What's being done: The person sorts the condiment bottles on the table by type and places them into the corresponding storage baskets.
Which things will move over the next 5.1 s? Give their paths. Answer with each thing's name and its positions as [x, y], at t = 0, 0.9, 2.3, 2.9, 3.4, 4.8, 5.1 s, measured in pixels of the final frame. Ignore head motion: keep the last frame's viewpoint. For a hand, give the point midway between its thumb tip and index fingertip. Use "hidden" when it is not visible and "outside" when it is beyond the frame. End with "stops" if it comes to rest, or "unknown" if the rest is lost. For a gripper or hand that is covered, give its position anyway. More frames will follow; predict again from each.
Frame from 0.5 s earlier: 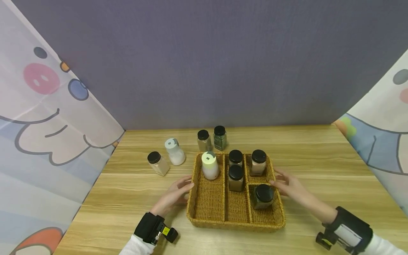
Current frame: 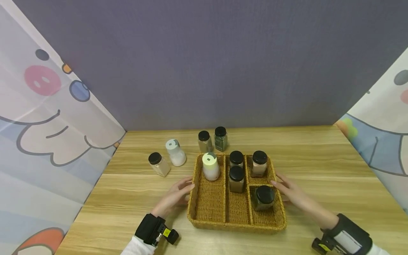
left hand: [192, 185] [192, 185] [172, 165] [163, 160] [159, 160] [159, 161] [159, 163]

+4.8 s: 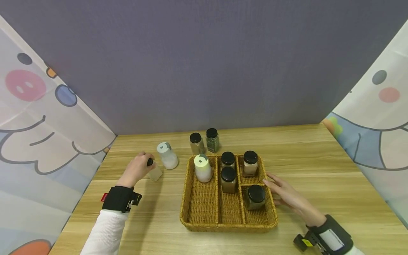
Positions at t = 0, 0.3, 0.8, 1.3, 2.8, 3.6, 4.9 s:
black-lidded jar of pale beige seasoning: [153, 169] [153, 169] [154, 171] [160, 170] [172, 161] [183, 151] [221, 152]
left hand: [150, 165] [150, 167] [152, 168] [158, 167] [173, 158] [185, 147] [227, 149]

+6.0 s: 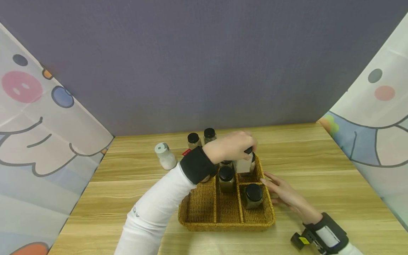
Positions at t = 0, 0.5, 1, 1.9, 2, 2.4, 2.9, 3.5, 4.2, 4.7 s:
black-lidded jar of pale beige seasoning: [244, 160] [248, 165] [250, 169] [249, 174] stops
left hand: [254, 158] [259, 165] [260, 170] [257, 176] [258, 177] [259, 179] [258, 183] [258, 184] [259, 181] [259, 180]

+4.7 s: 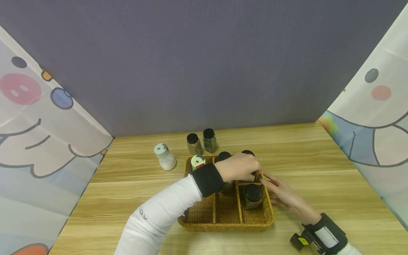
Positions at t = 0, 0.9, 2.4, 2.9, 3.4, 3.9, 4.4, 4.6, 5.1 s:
left hand: [258, 180] [245, 164] [202, 143] [202, 140] [201, 139] [200, 141] [198, 142] stops

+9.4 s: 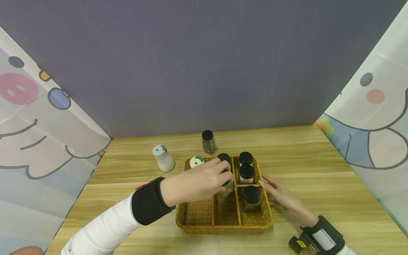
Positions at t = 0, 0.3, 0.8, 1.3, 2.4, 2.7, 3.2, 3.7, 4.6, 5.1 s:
black-lidded jar of brown spice: [226, 189] [227, 196] [228, 200] [227, 203] [226, 205] [226, 205] [226, 205] [227, 203] [225, 198] [225, 198]
left hand: [228, 191] [232, 197] [232, 203] [232, 205] [229, 208] [229, 207] [229, 206] [233, 204] [217, 158] [209, 142]

